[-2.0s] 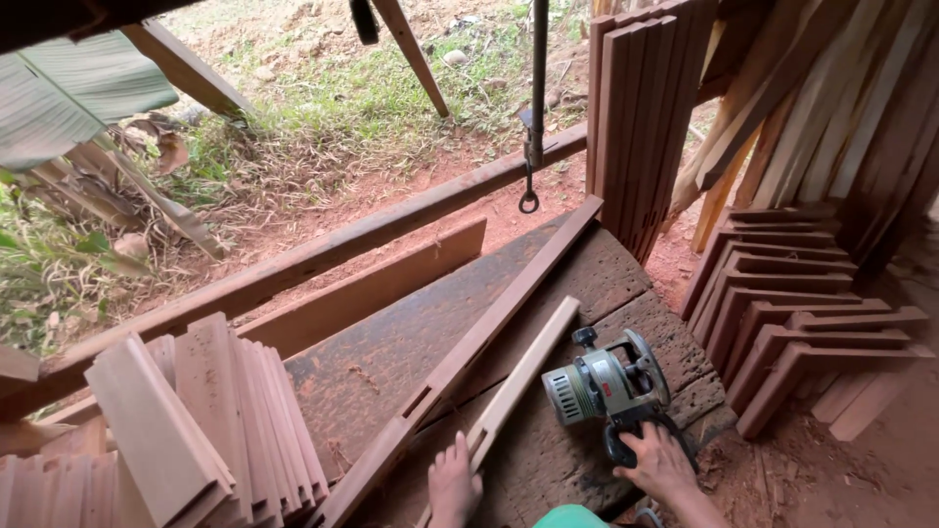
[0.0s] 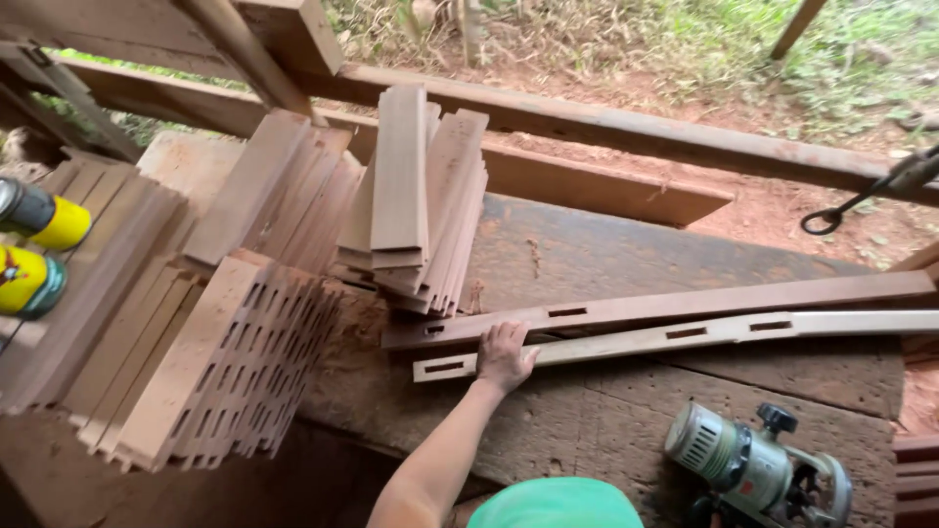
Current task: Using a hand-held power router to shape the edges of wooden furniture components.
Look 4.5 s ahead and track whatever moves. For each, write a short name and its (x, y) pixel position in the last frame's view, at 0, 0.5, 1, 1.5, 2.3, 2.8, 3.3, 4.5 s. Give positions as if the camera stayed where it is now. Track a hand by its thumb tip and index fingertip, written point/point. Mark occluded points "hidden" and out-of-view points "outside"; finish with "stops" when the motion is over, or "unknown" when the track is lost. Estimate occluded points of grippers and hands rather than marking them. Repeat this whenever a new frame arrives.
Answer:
green power router: (751, 469) (751, 469) (751, 469) (751, 469) (748, 459) (745, 463) (751, 460) outside
pale mortised wooden leg: (682, 336) (652, 336) stops
reddish mortised wooden leg: (653, 308) (636, 298) (700, 346) (698, 378) (663, 387) (651, 391) (643, 390) (650, 416)
left hand: (539, 353)/(527, 327) (566, 323)/(548, 305) (566, 395)/(556, 378) (575, 406)/(551, 387) (542, 432)/(550, 396) (540, 428)/(552, 401) (538, 424)/(552, 393) (597, 442)/(607, 417)

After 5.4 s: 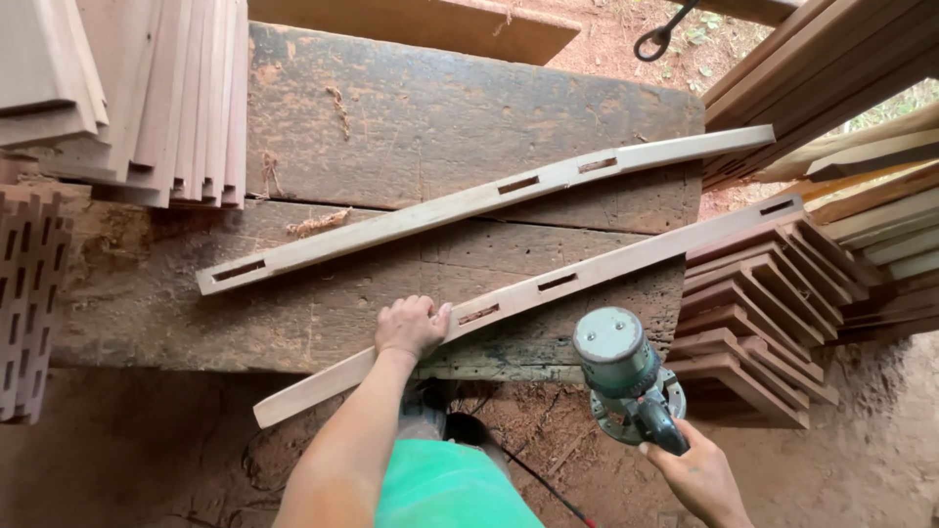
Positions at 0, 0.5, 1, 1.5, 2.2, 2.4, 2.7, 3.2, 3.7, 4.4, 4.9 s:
green power router: (627, 374) (658, 318) (627, 303) (614, 276) (594, 291) (580, 293) (565, 303) (548, 305) (547, 302) (603, 271) (633, 253)
reddish mortised wooden leg: (521, 296) (523, 293) (521, 283) (501, 274) (505, 271) (498, 271) (488, 272) (483, 272) (485, 271) (509, 265) (517, 261)
left hand: (445, 304)/(427, 313) (446, 302)/(429, 310) (448, 291)/(431, 305) (477, 313)/(468, 291) (494, 301)/(481, 277) (494, 298)/(479, 278) (496, 299)/(475, 281) (491, 297)/(474, 282) (488, 295)/(475, 281) (477, 302)/(479, 280) (478, 303)/(482, 279)
right hand: (649, 449)/(657, 427) (641, 403)/(653, 386) (581, 354)/(595, 345) (563, 321)/(574, 319) (530, 327)/(544, 326) (517, 330)/(530, 328) (500, 338)/(514, 334) (483, 340)/(497, 337) (486, 337)/(498, 335) (546, 307)/(554, 308) (582, 289)/(589, 290)

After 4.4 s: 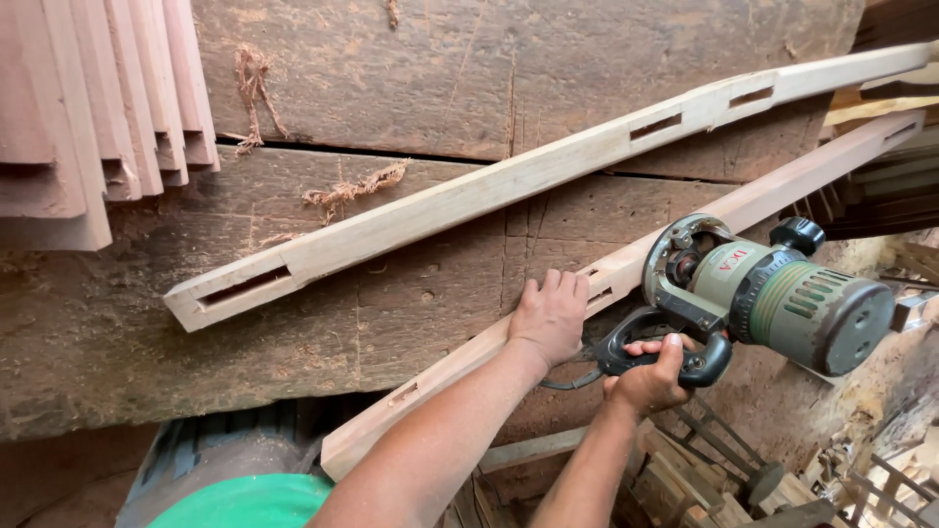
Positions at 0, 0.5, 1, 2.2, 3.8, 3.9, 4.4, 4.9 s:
green power router: (760, 296) (790, 269) (813, 243) (887, 198) (673, 337) (636, 341) (654, 336) (714, 326)
reddish mortised wooden leg: (619, 273) (627, 266) (618, 273) (630, 271) (479, 325) (500, 323) (522, 309) (509, 311)
left hand: (570, 317)/(575, 291) (568, 316)/(576, 287) (571, 326)/(577, 294) (576, 326)/(582, 285) (434, 367)/(438, 307) (463, 358)/(469, 300) (484, 341)/(494, 297) (491, 344)/(498, 294)
right hand: (679, 338)/(686, 338) (720, 313)/(725, 312) (745, 293)/(750, 294) (817, 248)/(810, 246) (587, 382)/(600, 373) (553, 385)/(571, 379) (568, 376)/(589, 369) (627, 361)/(646, 356)

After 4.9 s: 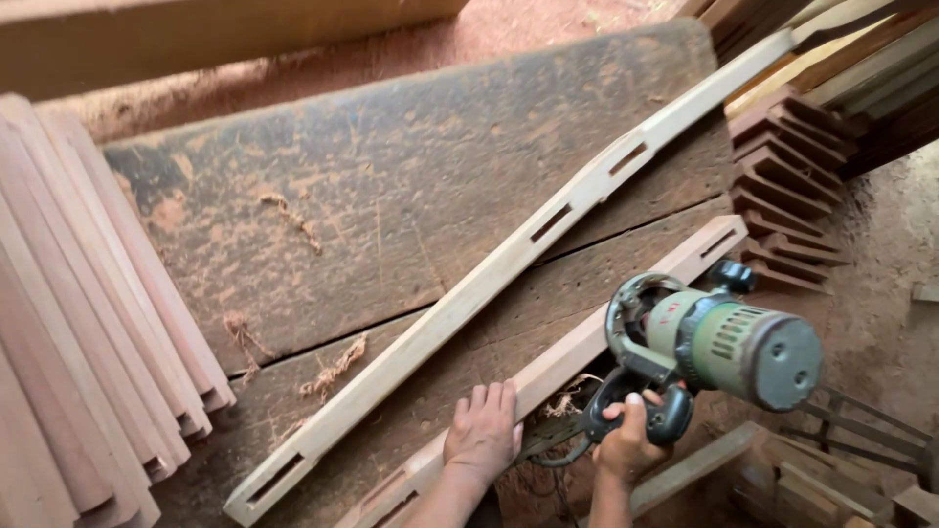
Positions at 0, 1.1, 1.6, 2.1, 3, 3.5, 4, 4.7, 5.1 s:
green power router: (704, 345) (726, 312) (734, 307) (736, 305) (742, 298) (749, 296) (703, 375) (727, 428) (737, 435)
reddish mortised wooden leg: (521, 390) (415, 429) (413, 427) (414, 425) (419, 424) (427, 442) (468, 506) outside outside
small clump of wood shavings: (563, 403) (563, 403) (563, 403) (563, 403) (563, 403) (563, 403) (563, 403) (585, 434) outside
left hand: (517, 425)/(506, 380) (504, 407)/(499, 376) (504, 406)/(500, 375) (504, 404)/(499, 374) (503, 405)/(499, 374) (509, 411)/(505, 376) (525, 411)/(514, 374) (576, 442)/(572, 415) (545, 477)/(533, 472)
right hand: (639, 404)/(656, 391) (671, 364)/(678, 357) (684, 355)/(691, 346) (688, 350)/(698, 341) (700, 349)/(709, 342) (690, 351)/(704, 347) (666, 445)/(673, 430) (745, 494)/(737, 490) (758, 492)/(752, 496)

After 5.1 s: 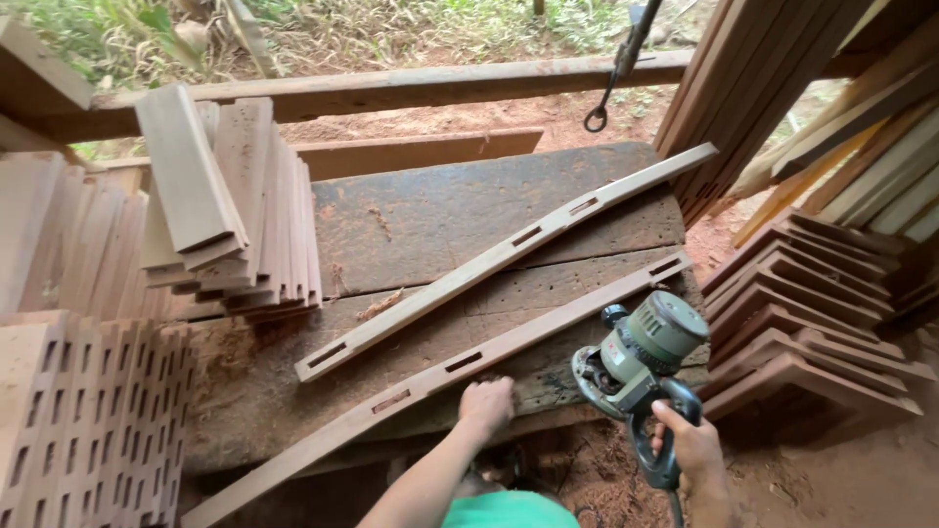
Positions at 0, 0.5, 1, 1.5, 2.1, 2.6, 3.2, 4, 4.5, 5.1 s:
green power router: (641, 361) (652, 357) (622, 351) (617, 362) (621, 361) (624, 360) (614, 359) (621, 360) (625, 359) (622, 368)
reddish mortised wooden leg: (433, 380) (433, 380) (433, 381) (450, 376) (465, 356) (546, 319) (880, 167) (558, 320) (501, 349) (488, 354)
small clump of wood shavings: (415, 448) outside hidden hidden hidden hidden hidden hidden hidden hidden
left hand: (506, 397)/(500, 396) outside (426, 377)/(435, 391) (409, 358)/(422, 378) (389, 376)/(395, 373) unknown
right hand: (661, 407)/(660, 416) (676, 397)/(675, 400) (642, 404)/(642, 401) (633, 418)/(631, 420) (630, 417)/(628, 421) (632, 423)/(632, 417) (619, 419)/(620, 414) (630, 422)/(632, 420) (636, 423)/(636, 417) (629, 431)/(629, 425)

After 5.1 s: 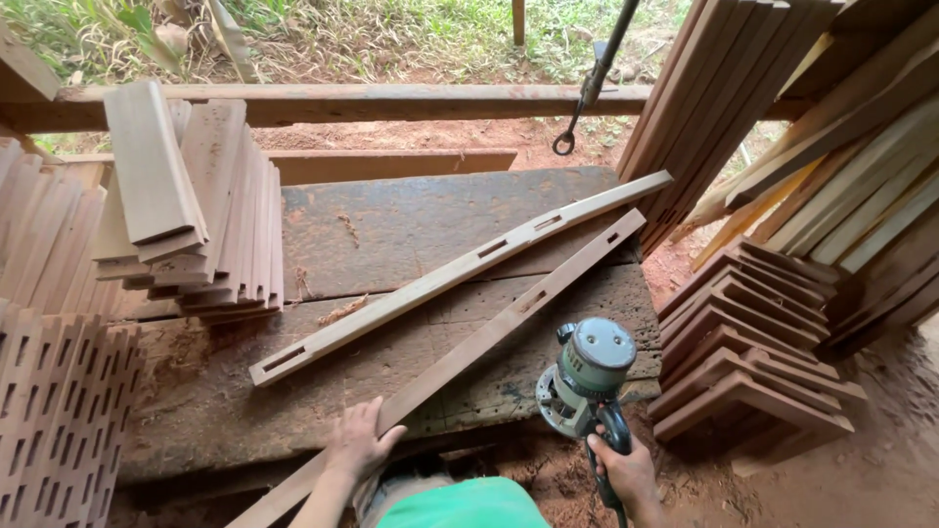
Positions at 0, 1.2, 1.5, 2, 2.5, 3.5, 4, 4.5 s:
green power router: (588, 378) (597, 371) (606, 369) (611, 370) (613, 359) (593, 300) stops
reddish mortised wooden leg: (455, 361) (456, 367) (455, 364) (475, 351) (475, 346) (454, 344) stops
left hand: (399, 427)/(377, 397) (498, 356)/(498, 335) (494, 360)/(488, 335) (493, 312)/(489, 329) (492, 311)/(487, 324) (484, 303)/(479, 315) (489, 306)/(484, 315) (493, 313)/(487, 319)
right hand: (594, 441)/(595, 435) (595, 449)/(601, 435) (601, 445)/(600, 443) (599, 430)/(608, 429) (600, 422)/(608, 427) (555, 351)/(571, 341) (560, 354)/(569, 351) (551, 351)/(563, 349)

